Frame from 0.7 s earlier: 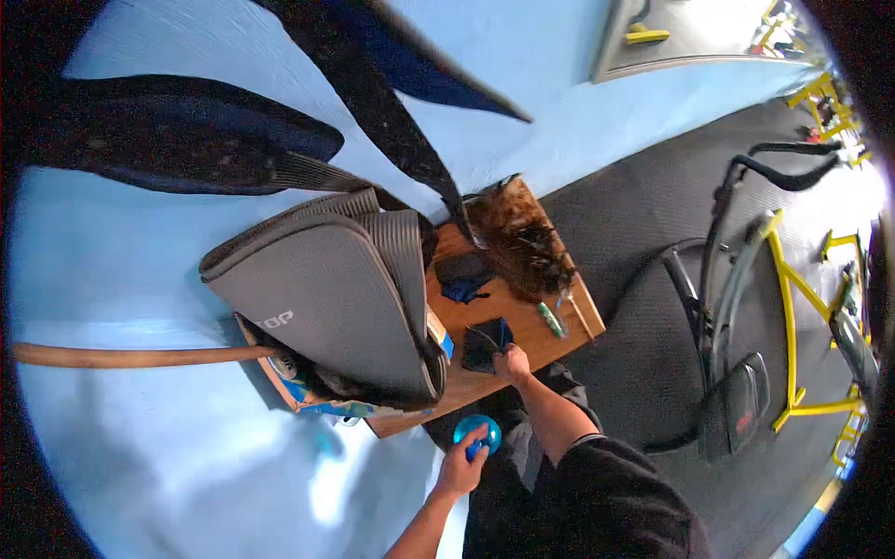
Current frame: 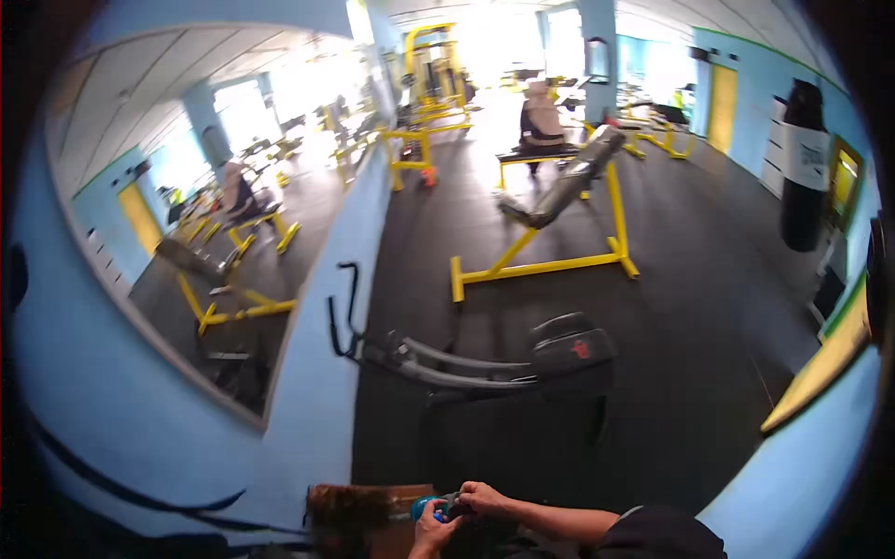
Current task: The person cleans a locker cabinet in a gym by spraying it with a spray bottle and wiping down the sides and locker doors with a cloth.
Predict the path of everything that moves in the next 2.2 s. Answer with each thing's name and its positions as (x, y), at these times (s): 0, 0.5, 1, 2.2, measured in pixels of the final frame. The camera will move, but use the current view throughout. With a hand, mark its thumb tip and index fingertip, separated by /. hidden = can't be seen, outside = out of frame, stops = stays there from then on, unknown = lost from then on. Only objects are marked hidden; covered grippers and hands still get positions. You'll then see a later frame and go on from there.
blue spray bottle: (427, 510) (559, 433) (650, 421) (811, 353)
dark cleaning cloth: (459, 507) (595, 423) (655, 441) (826, 343)
left hand: (464, 515)/(444, 509) (568, 435)/(564, 432) (647, 445)/(651, 435) (814, 356)/(814, 359)
right hand: (456, 500)/(455, 500) (591, 430)/(589, 422) (665, 435)/(666, 444) (827, 332)/(829, 340)

